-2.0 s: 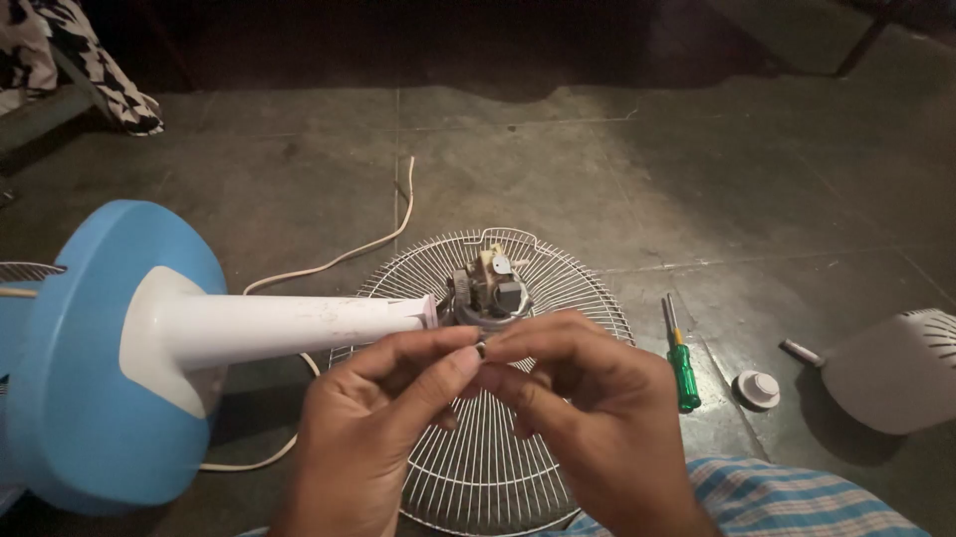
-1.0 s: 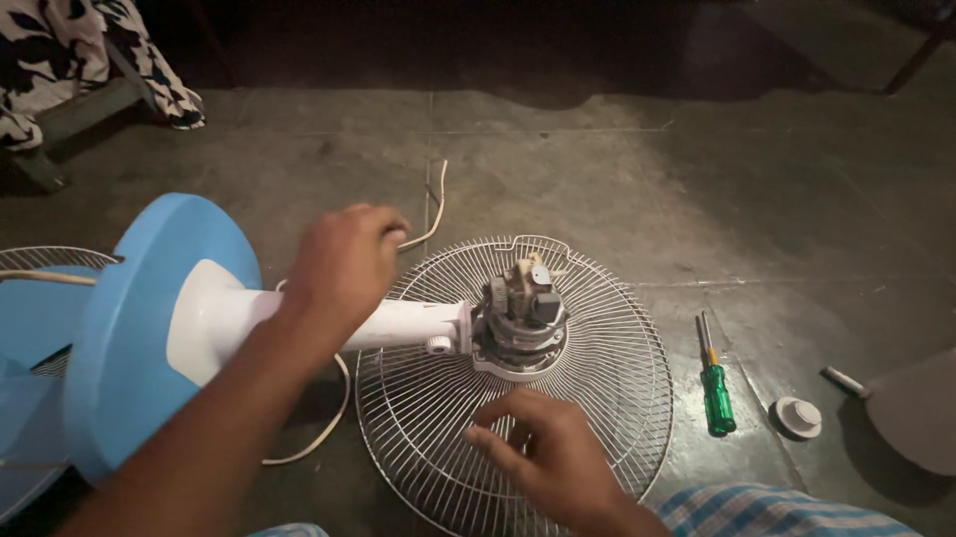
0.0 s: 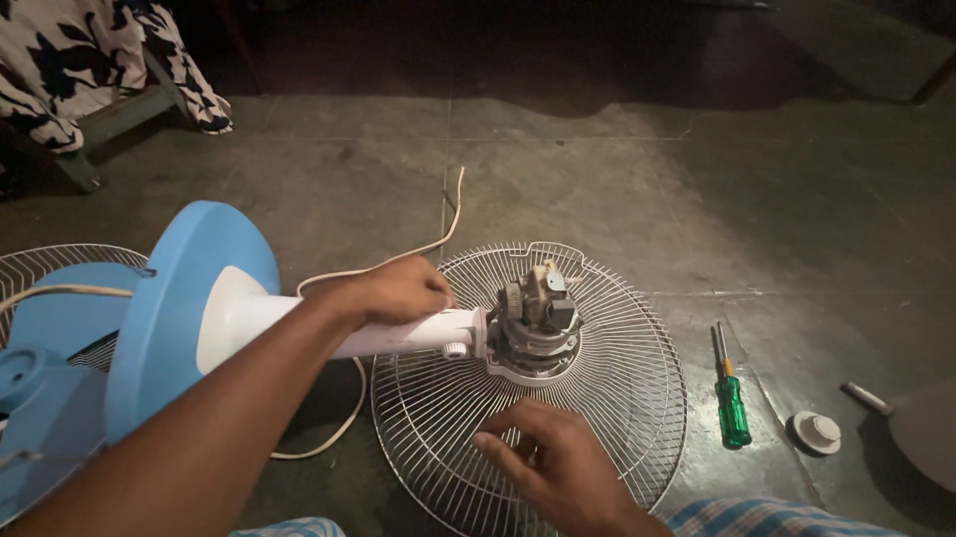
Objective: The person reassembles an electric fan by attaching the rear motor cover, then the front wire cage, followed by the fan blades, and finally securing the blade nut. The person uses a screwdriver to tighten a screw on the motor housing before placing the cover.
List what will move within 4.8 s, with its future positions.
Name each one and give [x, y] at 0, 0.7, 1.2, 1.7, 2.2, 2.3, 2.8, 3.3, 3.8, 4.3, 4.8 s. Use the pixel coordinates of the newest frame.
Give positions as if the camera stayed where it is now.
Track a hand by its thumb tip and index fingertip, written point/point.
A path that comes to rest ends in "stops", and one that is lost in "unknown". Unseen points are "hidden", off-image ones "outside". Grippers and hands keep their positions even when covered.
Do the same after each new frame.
green-handled screwdriver: [729, 392] [729, 392] [729, 392] [729, 392] [729, 392] [729, 392] [729, 392] [735, 384] [775, 383] [768, 446] [566, 488]
left hand: [449, 309]/[451, 321] [454, 306]/[443, 305] [457, 306]/[456, 304] [468, 321]/[464, 307] [453, 349]/[469, 300] [447, 345]/[463, 289] [445, 336]/[458, 298] [445, 345]/[461, 301] [436, 338]/[457, 304] [444, 340]/[462, 306] [444, 343]/[461, 307]
right hand: [483, 446]/[482, 438] [479, 444]/[477, 438] [480, 448]/[480, 442] [483, 450]/[482, 444] [540, 474]/[583, 493] [622, 466]/[663, 490] [737, 399]/[749, 421] [695, 389]/[737, 386] [738, 377]/[749, 381] [679, 373]/[651, 354] [542, 452]/[523, 429]

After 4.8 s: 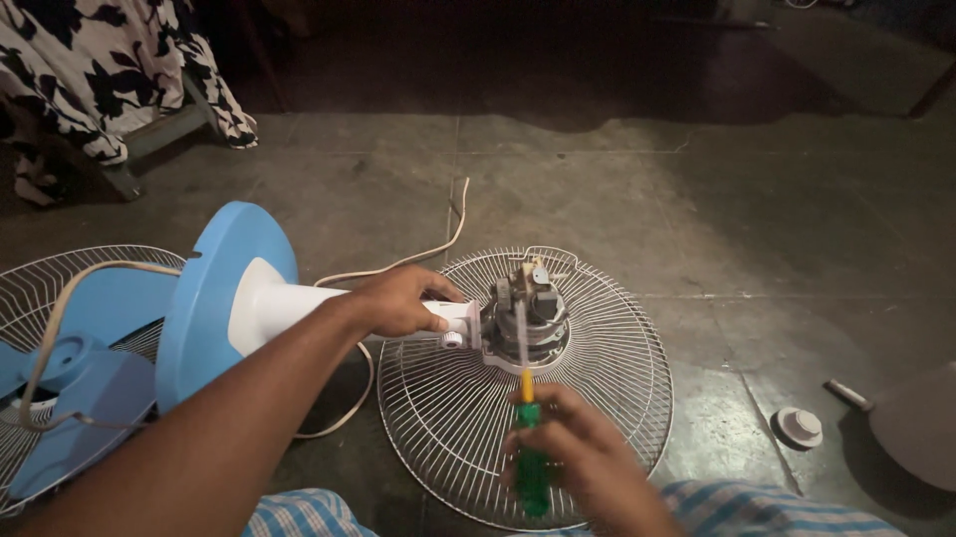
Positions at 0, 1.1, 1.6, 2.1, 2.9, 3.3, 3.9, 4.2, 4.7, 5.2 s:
green-handled screwdriver: [529, 413] [477, 410] [469, 410] [463, 411] [441, 418] [441, 427] [446, 427] [440, 423] [445, 424] [447, 428]
left hand: [445, 330]/[462, 299] [446, 338]/[454, 301] [443, 339]/[453, 303] [448, 337]/[452, 299] [438, 336]/[451, 308] [466, 308]/[445, 305] [460, 326]/[441, 310] stops
right hand: [529, 423]/[514, 405] [471, 410]/[472, 421] unknown

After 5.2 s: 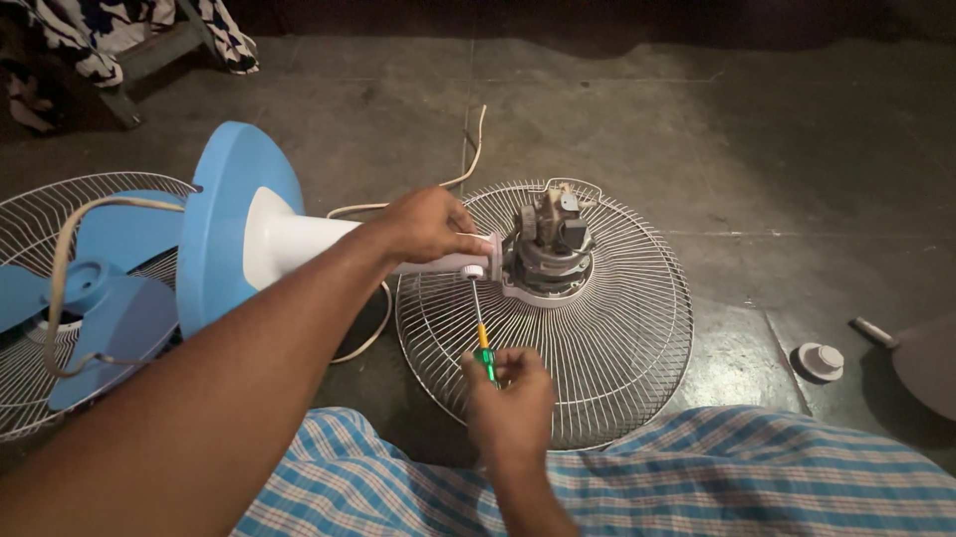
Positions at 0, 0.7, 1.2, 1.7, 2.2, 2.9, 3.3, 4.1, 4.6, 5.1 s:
green-handled screwdriver: [484, 349] [485, 348] [494, 339] stops
right hand: [468, 353]/[487, 360] [497, 342]/[469, 357] [482, 341]/[500, 348] [493, 347]/[492, 357] [483, 338]/[498, 353] [485, 346]/[502, 350] [484, 338]/[494, 348] [482, 339]/[502, 350] [488, 346]/[493, 356] [479, 331]/[498, 349]

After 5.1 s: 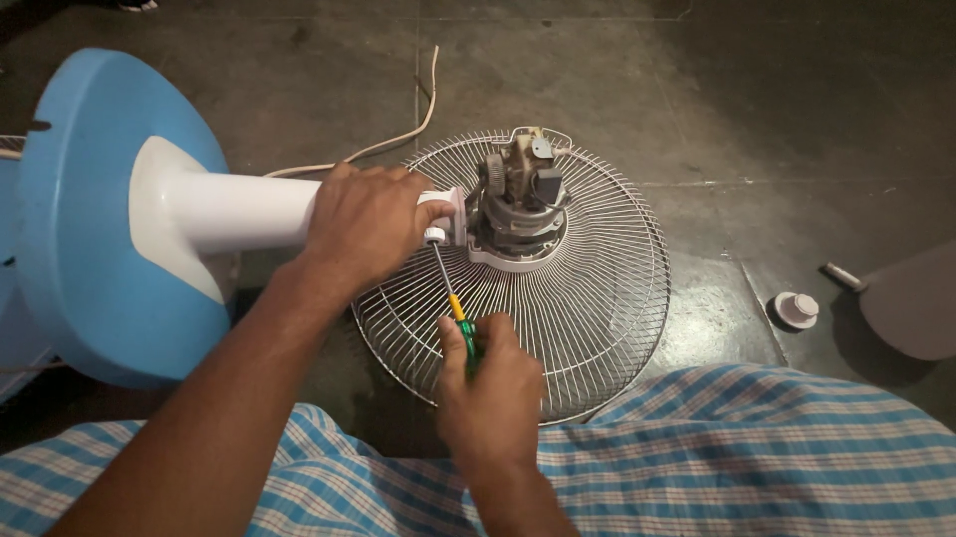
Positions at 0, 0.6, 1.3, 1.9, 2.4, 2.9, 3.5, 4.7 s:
right hand: [443, 318]/[468, 336] [452, 327]/[473, 335] [446, 328]/[466, 333] [455, 331]/[459, 345] [449, 324]/[462, 335] [449, 329]/[474, 335] [446, 327]/[468, 331] [457, 314]/[449, 335]

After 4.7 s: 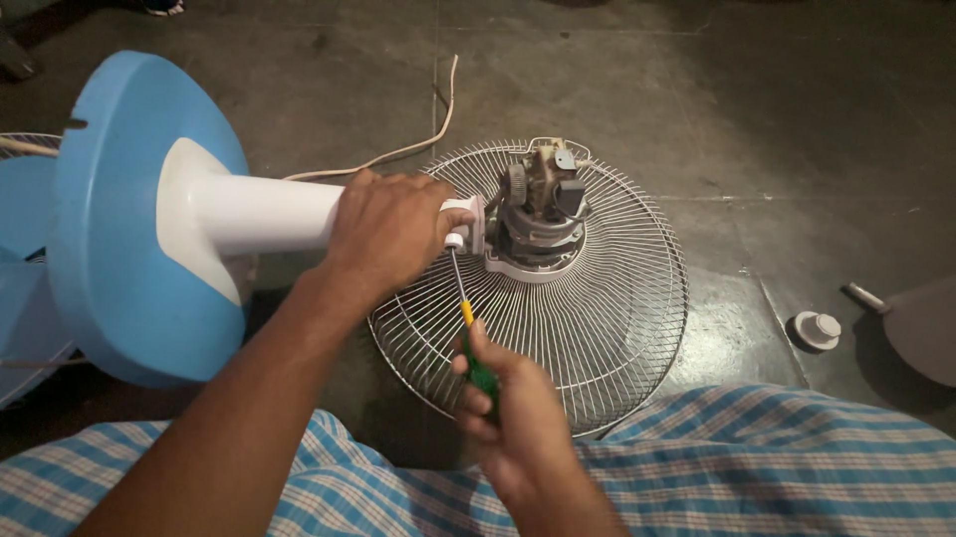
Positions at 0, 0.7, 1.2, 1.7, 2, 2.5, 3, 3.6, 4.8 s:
right hand: [479, 326]/[469, 346] [488, 328]/[460, 356] [466, 331]/[492, 342] [465, 336]/[485, 340] [468, 328]/[471, 348] [467, 329]/[494, 337] [485, 329]/[479, 345] [490, 324]/[469, 350] [463, 332]/[488, 333]

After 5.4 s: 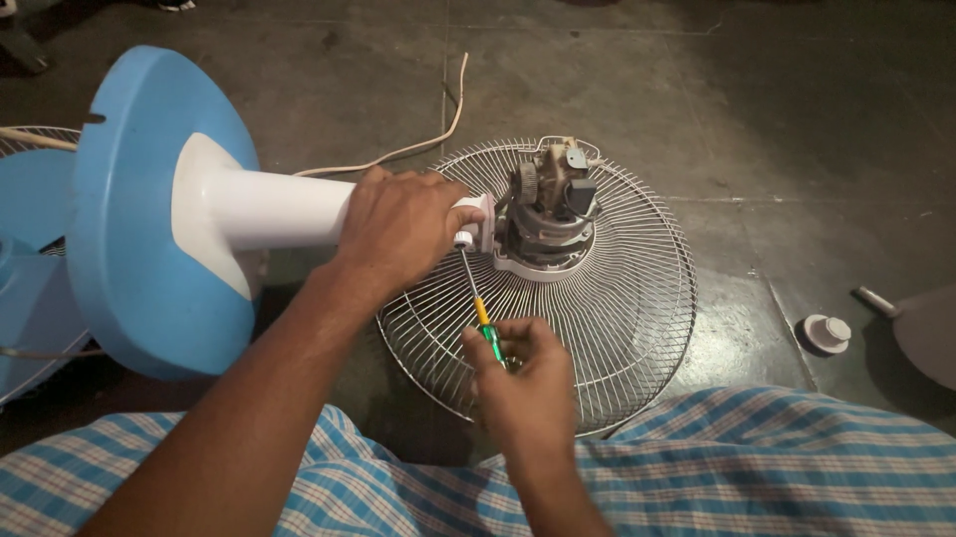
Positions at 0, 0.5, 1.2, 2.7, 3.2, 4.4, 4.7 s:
right hand: [467, 329]/[487, 336] [480, 322]/[475, 341] [473, 326]/[495, 337] [484, 329]/[511, 332] [481, 330]/[484, 347] [473, 344]/[492, 343] [478, 333]/[502, 338]

